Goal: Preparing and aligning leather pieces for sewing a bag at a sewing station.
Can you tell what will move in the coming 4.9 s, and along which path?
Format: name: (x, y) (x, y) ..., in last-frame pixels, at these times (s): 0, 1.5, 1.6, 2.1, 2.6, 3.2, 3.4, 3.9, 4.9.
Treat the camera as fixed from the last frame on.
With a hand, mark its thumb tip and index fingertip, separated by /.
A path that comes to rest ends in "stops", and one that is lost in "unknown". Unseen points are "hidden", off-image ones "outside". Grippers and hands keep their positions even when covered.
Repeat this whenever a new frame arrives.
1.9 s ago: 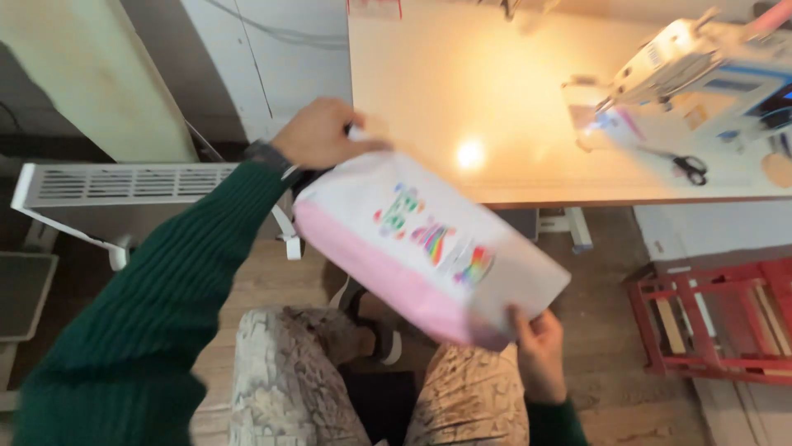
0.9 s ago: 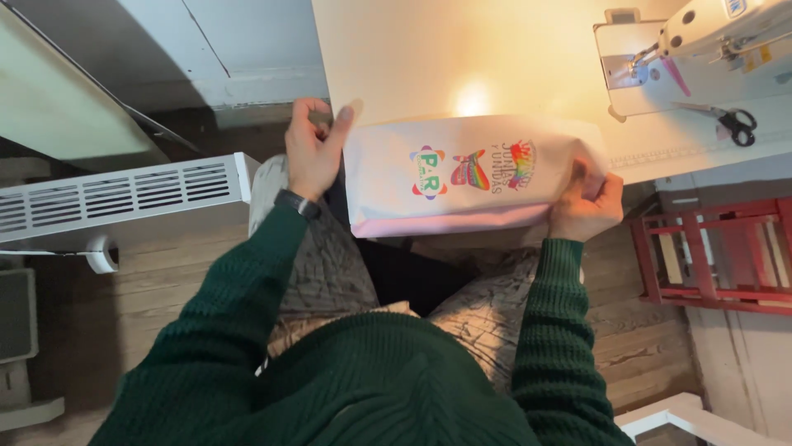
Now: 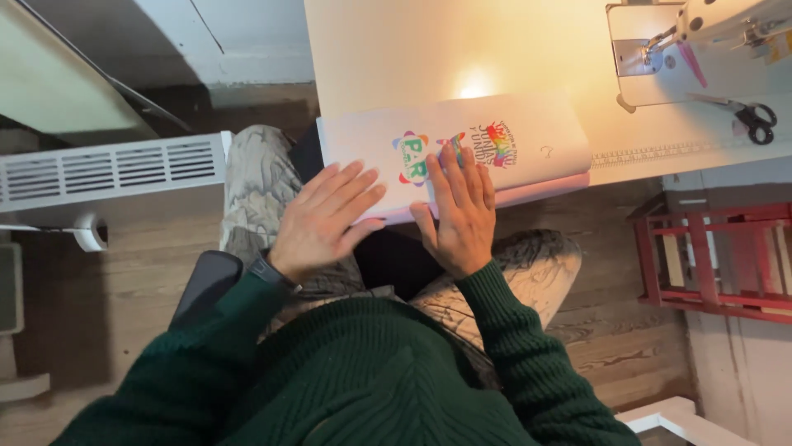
white, pink and black leather bag with colorful logos: (455, 159) (334, 182) (333, 175) (405, 216) (416, 186) (430, 173) (428, 172) (432, 173) (412, 176)
left hand: (386, 222)/(386, 187) (282, 186)/(267, 148) (291, 183)/(279, 174) (285, 212)/(287, 175) (285, 210)/(331, 198) (306, 197)/(318, 201) (290, 198)/(304, 202) (298, 183)/(317, 193) (254, 190)/(275, 201)
right hand: (410, 204)/(430, 155) (333, 178)/(356, 117) (328, 169)/(349, 101) (345, 196)/(338, 118) (344, 210)/(305, 137) (358, 148)/(375, 108) (353, 141)/(389, 132) (336, 163)/(341, 71) (312, 162)/(329, 62)

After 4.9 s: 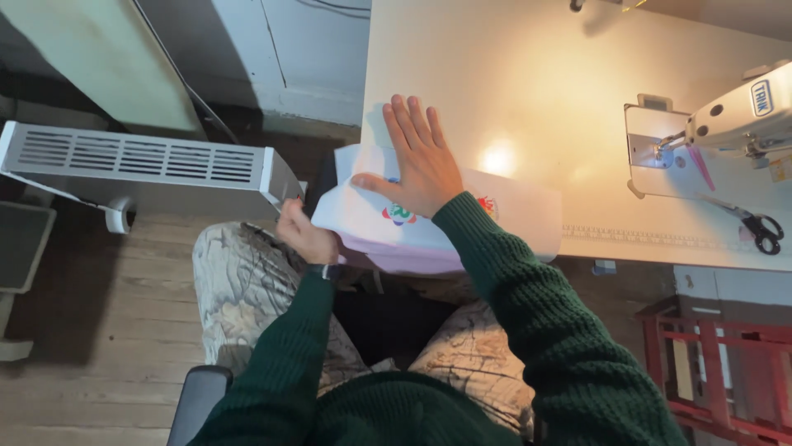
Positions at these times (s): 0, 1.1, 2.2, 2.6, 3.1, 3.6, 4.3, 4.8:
white, pink and black leather bag with colorful logos: (437, 213) (429, 213) (411, 224) (413, 217) (396, 211) (391, 200) (378, 201) (366, 198)
left hand: (294, 201)/(308, 215) (321, 201)/(326, 207) (270, 198)/(285, 207) (283, 200)/(299, 204) (269, 187)/(282, 190) (256, 186)/(273, 194) (249, 186)/(263, 192) (226, 150)/(242, 159)
right hand: (356, 181)/(387, 105) (352, 161)/(389, 92) (344, 150)/(378, 91) (411, 223)/(409, 173) (389, 204)/(384, 159) (382, 196)/(383, 146) (368, 191)/(370, 141) (374, 179)/(375, 133)

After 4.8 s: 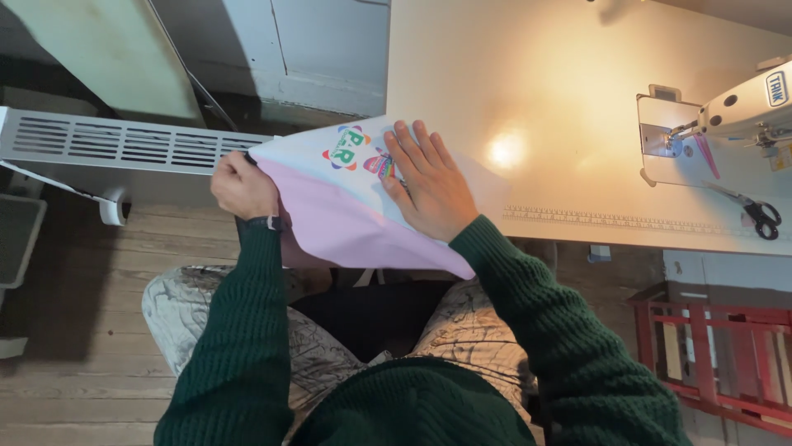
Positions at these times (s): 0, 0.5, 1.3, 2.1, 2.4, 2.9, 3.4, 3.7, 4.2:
white, pink and black leather bag with colorful logos: (374, 198) (381, 194) (353, 201) (370, 199) (360, 199) (370, 203) (373, 200) (375, 202) (365, 193)
left hand: (230, 151)/(246, 160) (253, 101)/(270, 115) (332, 211)/(331, 194) (315, 196)/(348, 221) (316, 189)/(351, 214) (310, 187)/(344, 202) (309, 182)/(342, 204) (306, 180)/(340, 205) (289, 168)/(327, 198)
right hand: (386, 179)/(386, 133) (402, 190)/(399, 142) (376, 176)/(391, 132) (365, 197)/(384, 150) (376, 176)/(388, 133) (363, 169)/(382, 124) (361, 164)/(384, 117) (354, 165)/(379, 118) (342, 149)/(366, 101)

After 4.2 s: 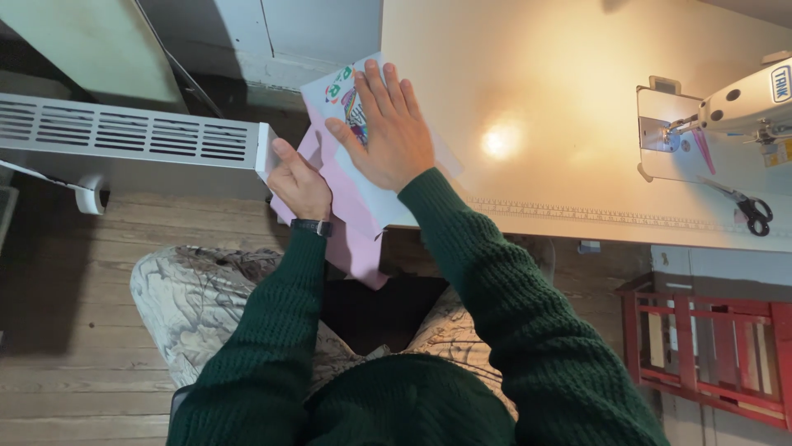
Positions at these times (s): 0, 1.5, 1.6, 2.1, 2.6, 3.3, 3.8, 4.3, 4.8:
white, pink and black leather bag with colorful logos: (359, 171) (433, 241) (426, 242) (371, 196) (386, 203) (366, 149) (376, 139) (362, 146) (373, 145)
left hand: (279, 141)/(318, 175) (390, 236)/(405, 205) (402, 255)/(415, 219) (395, 269)/(407, 212) (392, 207)/(408, 146) (348, 166)/(345, 129) (328, 181)/(332, 178) (354, 186)/(374, 206) (344, 193)/(361, 225)
right hand: (335, 123)/(362, 72) (504, 281)/(523, 237) (516, 245)/(536, 217) (415, 208)/(448, 187) (399, 195)/(392, 140) (371, 196)/(371, 145) (403, 172)/(427, 131) (364, 173)/(388, 125) (355, 176)/(381, 128)

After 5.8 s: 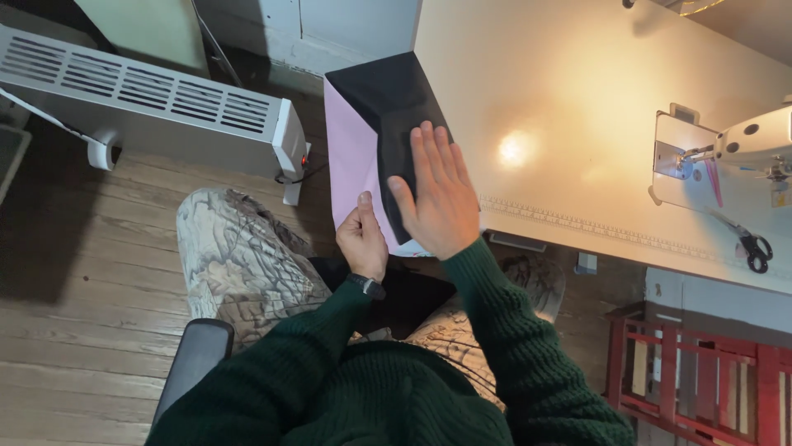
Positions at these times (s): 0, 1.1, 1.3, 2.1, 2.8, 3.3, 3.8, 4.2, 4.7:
white, pink and black leather bag with colorful logos: (390, 151) (383, 175) (379, 174) (409, 168) (407, 176) (416, 189) (409, 196) (419, 195) (422, 189)
left hand: (365, 199)/(379, 232) (382, 231)/(387, 268) (384, 227)/(385, 262) (385, 210)/(391, 204) (381, 217)/(378, 224) (390, 232)/(384, 238) (393, 242)/(388, 250) (373, 207)/(367, 205) (358, 187)/(345, 177)
right hand: (392, 180)/(417, 130) (419, 216)/(428, 158) (421, 220)/(431, 161) (401, 180)/(415, 126) (406, 181)/(418, 126) (413, 198)/(422, 142) (420, 218)/(427, 161) (411, 200)/(433, 157) (405, 181)/(413, 133)

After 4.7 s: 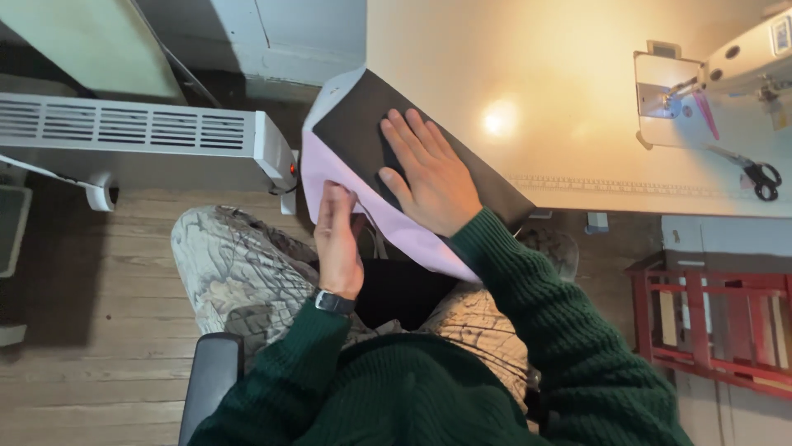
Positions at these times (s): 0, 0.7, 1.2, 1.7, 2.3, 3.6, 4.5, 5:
white, pink and black leather bag with colorful logos: (406, 176) (408, 192) (424, 192) (436, 198) (454, 188) (459, 196) (477, 186) (419, 183)
left hand: (342, 186)/(329, 178) (352, 214)/(358, 224) (370, 218)/(370, 224) (384, 226)/(387, 236) (439, 261)/(424, 257) (373, 192)/(371, 187) (378, 200)/(371, 201) (390, 219)/(370, 188)
right hand: (385, 171)/(384, 121) (381, 189)/(380, 138) (397, 191)/(395, 140) (420, 203)/(414, 149) (429, 177)/(436, 150) (388, 178)/(418, 111) (410, 177)/(421, 114) (411, 209)/(445, 156)

